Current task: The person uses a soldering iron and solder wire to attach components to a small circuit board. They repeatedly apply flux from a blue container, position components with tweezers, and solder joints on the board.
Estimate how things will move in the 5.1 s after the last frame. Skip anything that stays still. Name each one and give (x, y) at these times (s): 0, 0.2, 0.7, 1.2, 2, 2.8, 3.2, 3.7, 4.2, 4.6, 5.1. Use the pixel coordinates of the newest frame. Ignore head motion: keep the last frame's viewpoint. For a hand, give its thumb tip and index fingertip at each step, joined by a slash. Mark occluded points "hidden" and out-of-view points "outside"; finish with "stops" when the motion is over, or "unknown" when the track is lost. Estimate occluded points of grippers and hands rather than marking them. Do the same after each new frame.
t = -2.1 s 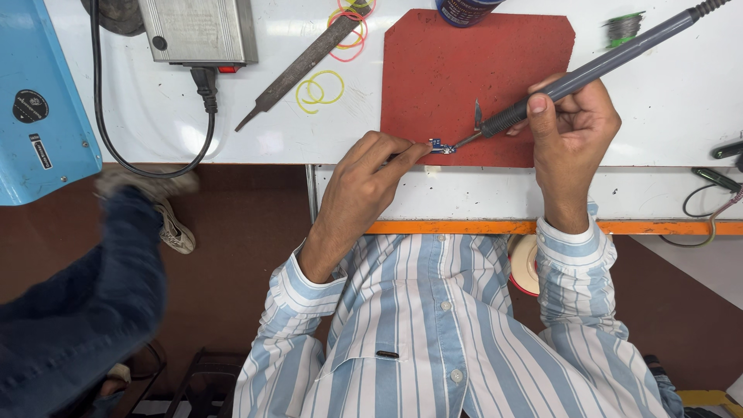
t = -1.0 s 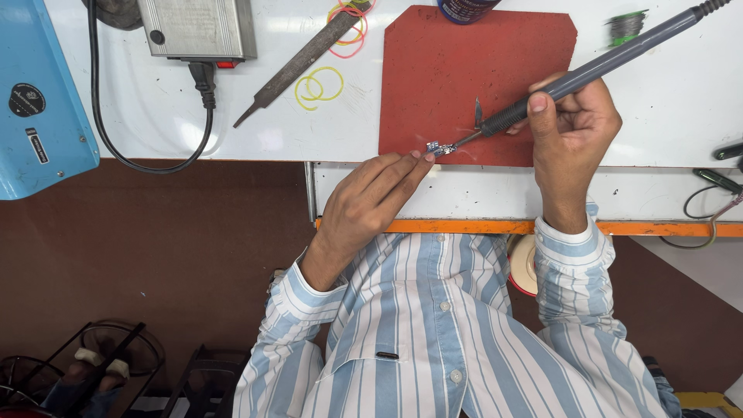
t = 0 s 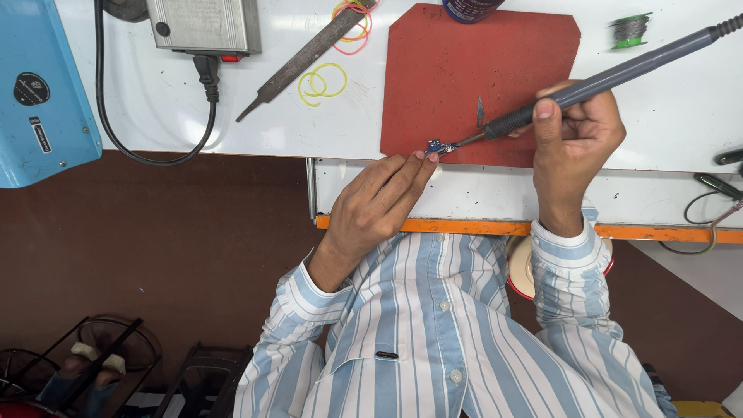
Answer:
left hand: (415, 177)/(433, 161) (414, 177)/(431, 161) (411, 175)/(429, 159) (414, 174)/(430, 157) (415, 171)/(431, 152) (414, 170)/(431, 148) stops
right hand: (545, 97)/(546, 101) (548, 98)/(548, 102) (548, 100)/(546, 103) (547, 99)/(546, 105) (550, 99)/(550, 102) (552, 99)/(556, 100) (553, 101)/(553, 105) (551, 102)/(554, 103) (542, 112)/(549, 105) (539, 113)/(548, 109) (538, 115)/(547, 106)

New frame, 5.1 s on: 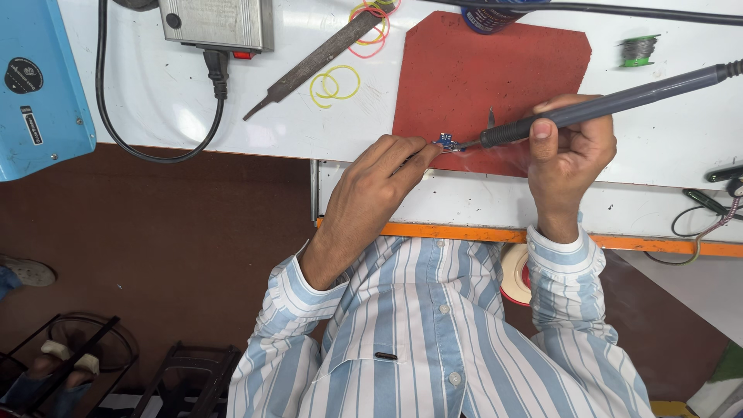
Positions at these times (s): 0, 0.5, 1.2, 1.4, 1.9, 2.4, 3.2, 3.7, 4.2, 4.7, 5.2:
grey soldering iron: (601, 106) (602, 107) (598, 139) (598, 149) (583, 173) (579, 171) (580, 167) (584, 165) stops
left hand: (417, 176)/(434, 150) (420, 166)/(437, 142) (419, 162)/(440, 138) (424, 162)/(442, 137) (422, 160)/(438, 137) (421, 172)/(433, 148) (424, 174)/(432, 152) (423, 173)/(433, 151) stops
right hand: (540, 122)/(548, 113) (541, 120)/(550, 111) (536, 143)/(552, 129) (532, 153)/(550, 134) (515, 163)/(535, 154) (514, 163)/(533, 152) (519, 161)/(535, 147) (522, 160)/(541, 144) (523, 159)/(540, 145) (523, 161)/(539, 145) (526, 157)/(547, 142)

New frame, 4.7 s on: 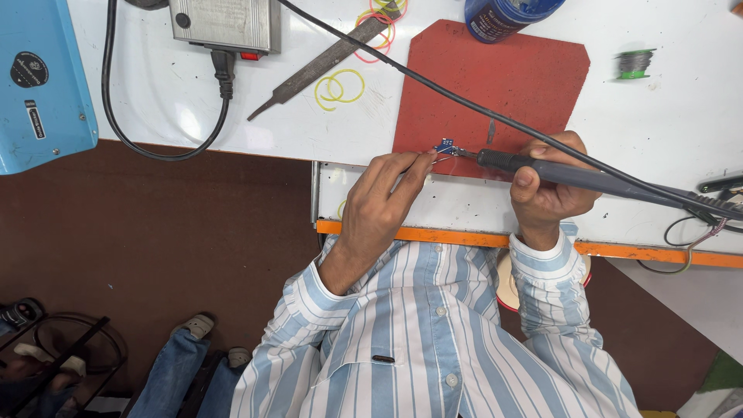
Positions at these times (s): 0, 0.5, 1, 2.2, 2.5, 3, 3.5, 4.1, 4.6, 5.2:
grey soldering iron: (586, 178) (588, 175) (592, 171) (612, 147) stops
right hand: (523, 172)/(540, 155) (526, 168)/(548, 152) (533, 168)/(553, 152) (557, 144)/(568, 139) (555, 148)/(566, 139) (555, 147)/(566, 139) (553, 150)/(567, 140) (555, 151)/(567, 140) (554, 150)/(566, 140) (548, 149)/(570, 141)

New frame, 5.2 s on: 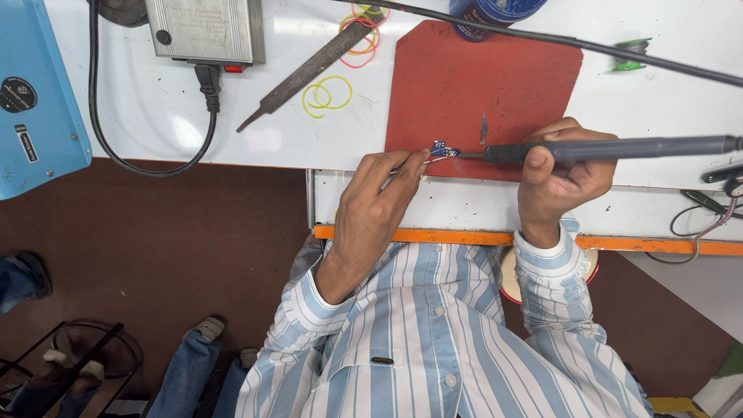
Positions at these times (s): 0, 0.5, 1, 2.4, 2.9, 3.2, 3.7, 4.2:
grey soldering iron: (605, 149) (600, 162) (590, 179) (569, 204) (571, 210) (573, 205) stops
right hand: (539, 150)/(562, 140) (533, 160)/(560, 148) (526, 170)/(555, 155) (513, 181)/(535, 168) stops

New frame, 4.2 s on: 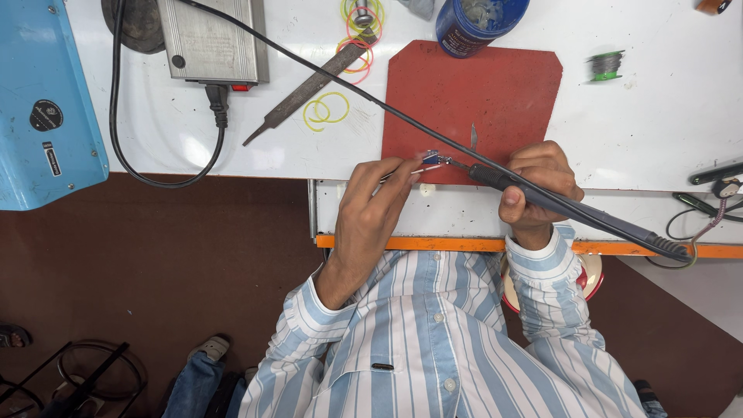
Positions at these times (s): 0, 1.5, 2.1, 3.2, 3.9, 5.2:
grey soldering iron: (564, 206) (572, 200) (572, 200) (562, 201) (556, 205) (571, 188)
right hand: (510, 188)/(525, 175) (520, 182)/(529, 171) (518, 182)/(527, 171) (506, 187)/(519, 171) (500, 186)/(519, 175) (521, 174)/(531, 164)

